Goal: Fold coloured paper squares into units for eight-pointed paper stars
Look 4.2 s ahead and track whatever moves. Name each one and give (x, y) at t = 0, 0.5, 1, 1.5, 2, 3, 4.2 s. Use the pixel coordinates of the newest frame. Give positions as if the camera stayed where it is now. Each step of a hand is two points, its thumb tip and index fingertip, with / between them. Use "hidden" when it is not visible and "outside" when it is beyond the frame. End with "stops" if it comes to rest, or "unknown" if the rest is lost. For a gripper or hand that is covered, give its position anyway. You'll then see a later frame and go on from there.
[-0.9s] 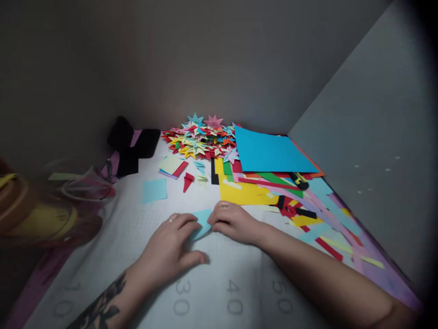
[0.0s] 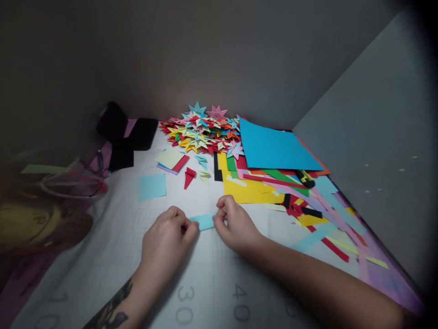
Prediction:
left hand: (193, 222)/(189, 236) (192, 221)/(187, 234) (192, 219)/(185, 232) (195, 248)/(210, 235) (189, 249)/(206, 230) (188, 247)/(206, 228) (208, 254)/(211, 229)

